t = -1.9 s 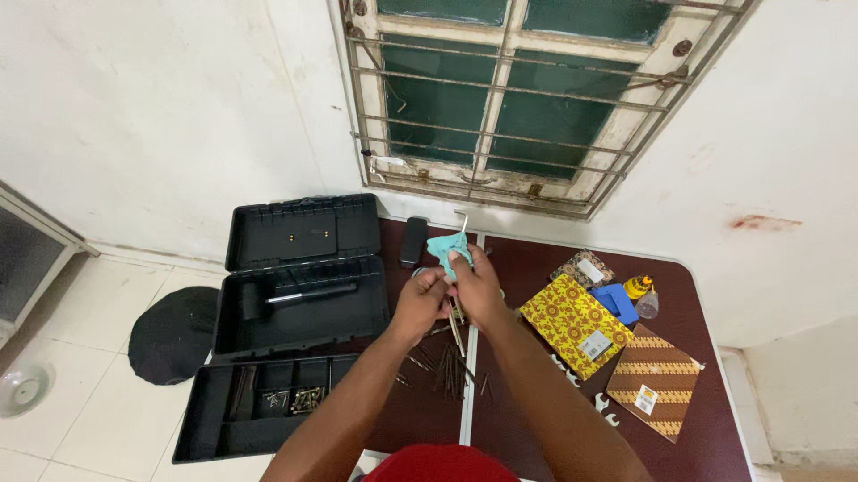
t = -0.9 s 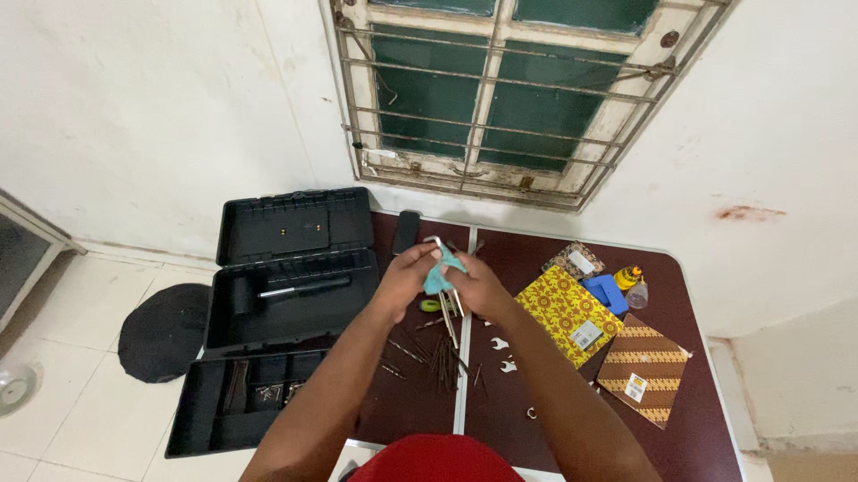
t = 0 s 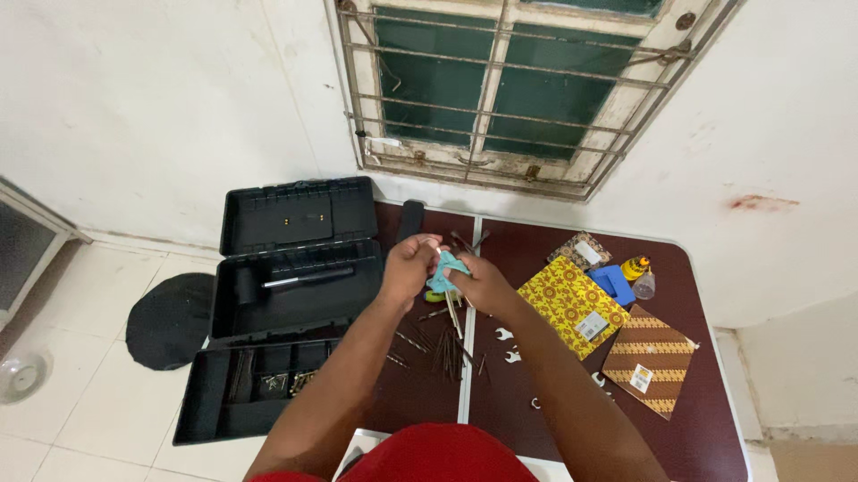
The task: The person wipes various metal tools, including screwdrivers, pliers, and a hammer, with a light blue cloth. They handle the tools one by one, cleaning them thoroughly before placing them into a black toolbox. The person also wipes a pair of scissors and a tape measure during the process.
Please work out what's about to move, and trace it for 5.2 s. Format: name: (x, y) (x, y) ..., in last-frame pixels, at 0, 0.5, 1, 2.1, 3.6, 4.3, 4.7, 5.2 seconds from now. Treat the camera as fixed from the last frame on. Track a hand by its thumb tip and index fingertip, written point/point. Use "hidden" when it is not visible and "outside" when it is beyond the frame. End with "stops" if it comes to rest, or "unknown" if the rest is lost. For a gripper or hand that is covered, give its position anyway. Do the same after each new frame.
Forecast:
light blue cloth: (446, 272) (451, 267) (470, 264) (456, 268) (473, 279) (501, 296) (505, 294) (494, 236)
hex key set in black holder: (449, 301) (449, 301) (449, 301) (449, 301) (449, 301) (456, 271) (455, 267) (467, 247)
left hand: (434, 242)/(442, 240) (430, 235)/(439, 237) (407, 223)/(418, 225) (437, 229)/(445, 233) (465, 276)/(467, 276) (445, 291)/(428, 291) (438, 287)/(431, 288) (446, 271)/(447, 266)
right hand: (446, 273)/(446, 276) (453, 269)/(454, 275) (471, 267)/(476, 267) (458, 275)/(463, 268) (468, 288)/(469, 269) (500, 301)/(507, 301) (506, 300)/(511, 301) (494, 241)/(496, 237)

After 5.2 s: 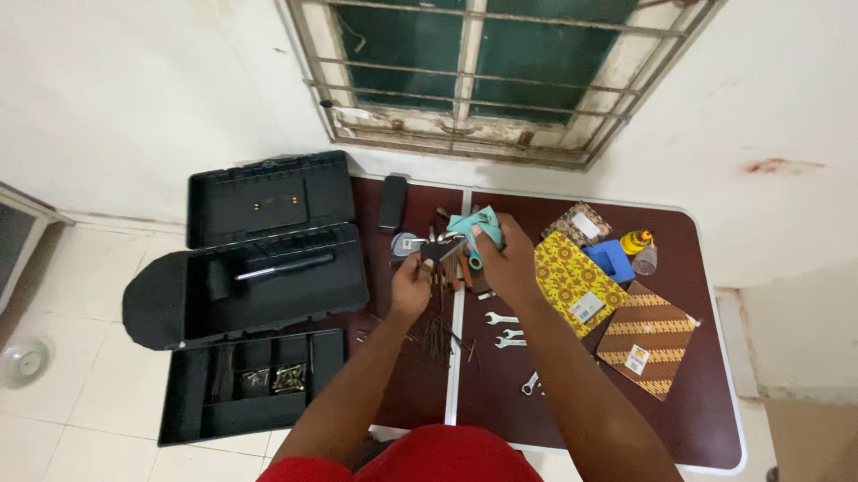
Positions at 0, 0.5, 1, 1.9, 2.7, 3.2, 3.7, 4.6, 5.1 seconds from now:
light blue cloth: (477, 225) (432, 220) (441, 203) (437, 207) (450, 203) (453, 206) (436, 233) (441, 234) (468, 228)
single silver hex key: hidden hidden (416, 231) (423, 236) (432, 242) (431, 245) hidden hidden hidden
hex key set in black holder: (438, 250) (413, 274) (412, 291) (403, 290) (413, 293) (413, 292) (394, 296) (395, 277) (401, 270)
left hand: (431, 258)/(433, 252) (411, 269)/(413, 255) (414, 276)/(415, 261) (402, 269)/(403, 252) (415, 272)/(414, 256) (416, 271)/(417, 255) (422, 264)/(419, 246) (408, 251)/(416, 245) (404, 254)/(408, 248)
right hand: (477, 231)/(480, 225) (431, 223)/(434, 209) (442, 206)/(443, 194) (435, 213)/(437, 195) (441, 210)/(458, 171) (440, 210)/(462, 183) (419, 232)/(438, 227) (442, 237)/(436, 213) (455, 226)/(457, 225)

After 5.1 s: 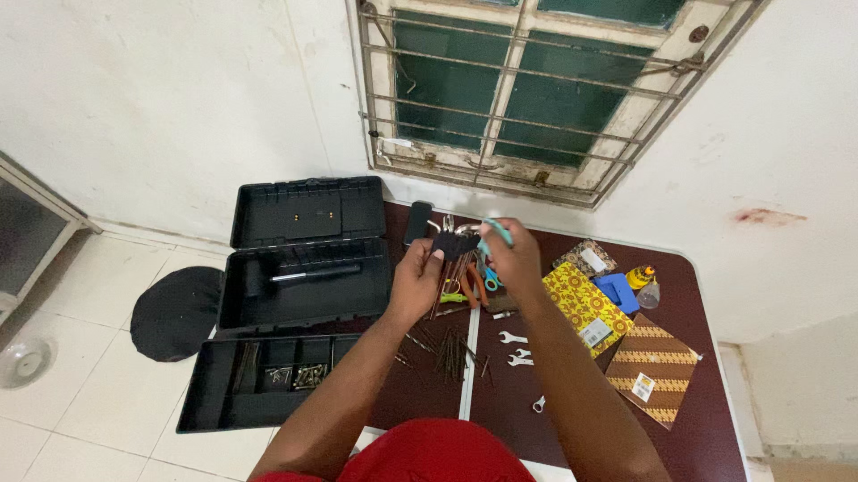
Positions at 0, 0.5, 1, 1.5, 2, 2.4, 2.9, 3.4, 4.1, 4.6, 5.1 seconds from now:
light blue cloth: (496, 234) (484, 237) (492, 231) (483, 247) (491, 239) (488, 244) (453, 246) (449, 254) (446, 272) (468, 261) (458, 253)
hex key set in black holder: (454, 246) (450, 248) (452, 247) (450, 249) (446, 247) (445, 243) (437, 230) (436, 230) (426, 226) (449, 241) (444, 238)
left hand: (439, 253)/(442, 249) (442, 253)/(441, 248) (440, 252)/(441, 247) (438, 248)/(445, 251) (436, 246)/(442, 246) (436, 246)/(442, 246) (429, 234)/(430, 239) (429, 232)/(440, 232) (417, 226)/(430, 223) (438, 233)/(451, 230) (435, 233)/(453, 248)
right hand: (486, 231)/(486, 233) (467, 239)/(475, 233) (474, 234)/(479, 233) (484, 231)/(478, 238) (469, 242)/(480, 238) (468, 240)/(479, 235) (457, 278)/(459, 239) (456, 278)/(454, 248) (457, 306)/(445, 282) (451, 263)/(451, 252) (450, 269)/(469, 231)

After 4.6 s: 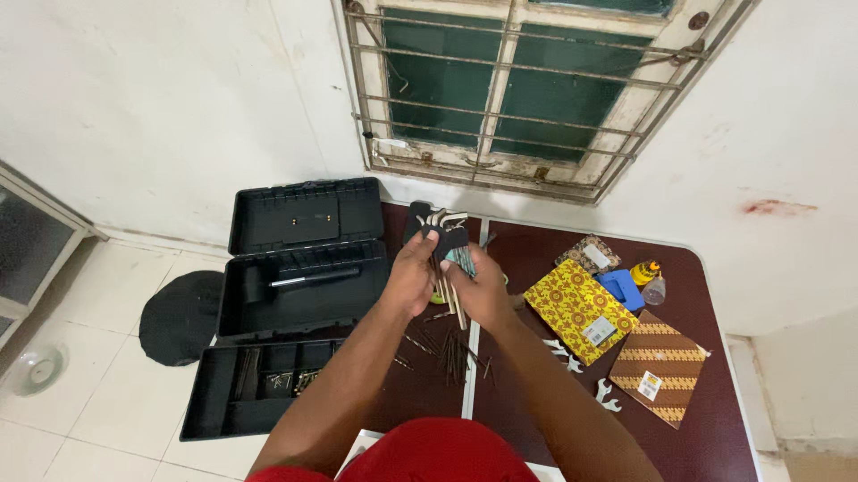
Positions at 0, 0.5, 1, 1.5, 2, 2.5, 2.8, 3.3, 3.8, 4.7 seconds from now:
light blue cloth: (463, 261) (453, 253) (454, 258) (486, 231) (438, 272) (426, 317) (428, 264) (393, 305) (323, 322) (334, 301)
hex key set in black holder: (444, 241) (438, 238) (433, 241) (429, 245) (414, 236) (375, 240) (376, 257) (317, 285) (275, 300) (289, 293)
left hand: (432, 233)/(446, 229) (430, 232)/(448, 247) (438, 246)/(448, 239) (423, 245)/(436, 233) (408, 231)/(423, 223) (371, 234)/(382, 226) (379, 252)/(384, 246) (314, 279)/(322, 271) (273, 294)/(287, 284) (271, 309)/(270, 302)
right hand: (445, 263)/(446, 252) (444, 270)/(463, 231) (462, 278)/(460, 249) (502, 235)/(502, 212) (433, 277)/(437, 254) (429, 323)/(427, 314) (435, 266)/(429, 256) (403, 307)/(397, 290) (322, 342)/(320, 304) (334, 317)/(327, 295)

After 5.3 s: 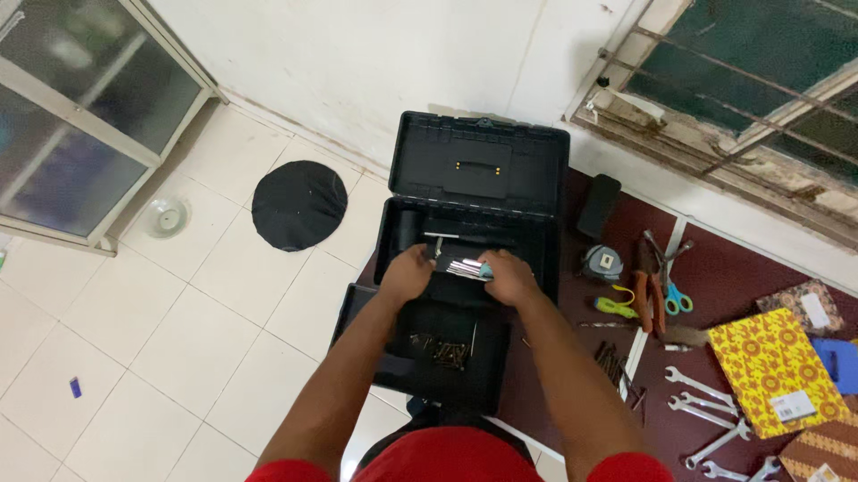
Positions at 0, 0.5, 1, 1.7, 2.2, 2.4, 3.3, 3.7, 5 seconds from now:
light blue cloth: (485, 270) (477, 268) (477, 268) (471, 284) (461, 278) (455, 281) (459, 265) (543, 298) (681, 339)
hex key set in black holder: (449, 262) (444, 259) (447, 257) (443, 271) (431, 272) (425, 278) (414, 274) stops
left hand: (433, 261)/(422, 245) (438, 268)/(428, 252) (441, 267)/(427, 255) (441, 272)/(417, 263) (416, 256)/(412, 262) (399, 243)/(395, 245) (404, 263)/(392, 234) (458, 274)/(448, 247) (638, 325)/(619, 310)
right hand: (490, 285)/(481, 262) (482, 281)/(474, 257) (487, 273)/(474, 256) (471, 297)/(465, 284) (462, 284)/(459, 272) (462, 287)/(453, 274) (457, 271)/(462, 249) (537, 288)/(551, 289) (691, 345)/(689, 330)

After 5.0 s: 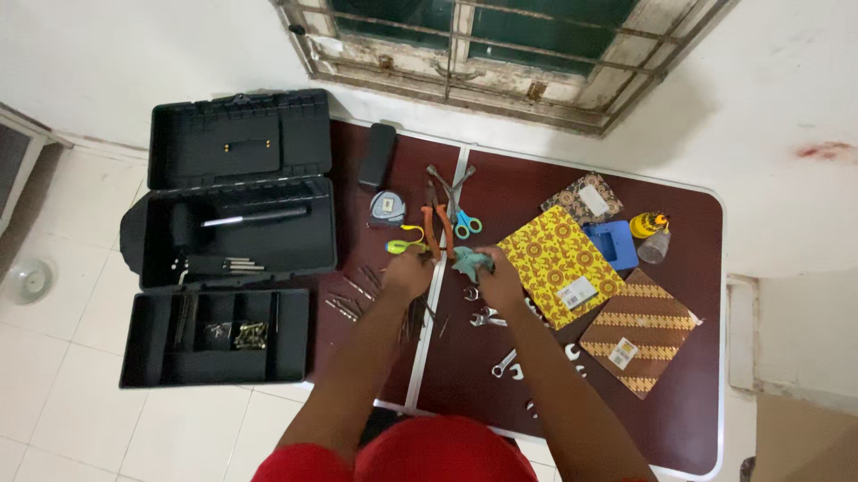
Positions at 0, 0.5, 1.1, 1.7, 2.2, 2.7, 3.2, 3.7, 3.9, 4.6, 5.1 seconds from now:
light blue cloth: (471, 261) (476, 259) (476, 245) (438, 222) (400, 226) (374, 255) (329, 235) (296, 187) (285, 171) (329, 174) (300, 210)
orange-handled pliers: (436, 217) (433, 216) (452, 222) (410, 197) (375, 218) (337, 250) (300, 265) (276, 253) (273, 261) (281, 225) (250, 208)
left hand: (434, 260)/(423, 251) (440, 244)/(418, 220) (441, 238)/(429, 239) (394, 223)/(405, 231) (362, 235)/(378, 231) (327, 265)/(384, 246) (276, 259)/(352, 275) (255, 240)/(327, 246) (255, 243)/(327, 252) (278, 228)/(309, 241) (253, 213)/(288, 221)
right hand: (477, 264)/(478, 252) (481, 263)/(490, 252) (482, 248)/(480, 250) (444, 220)/(455, 205) (389, 219)/(393, 206) (360, 263)/(360, 232) (327, 248)/(344, 192) (298, 183)/(306, 139) (291, 169)/(287, 131) (335, 172)/(331, 144) (290, 224)/(294, 193)

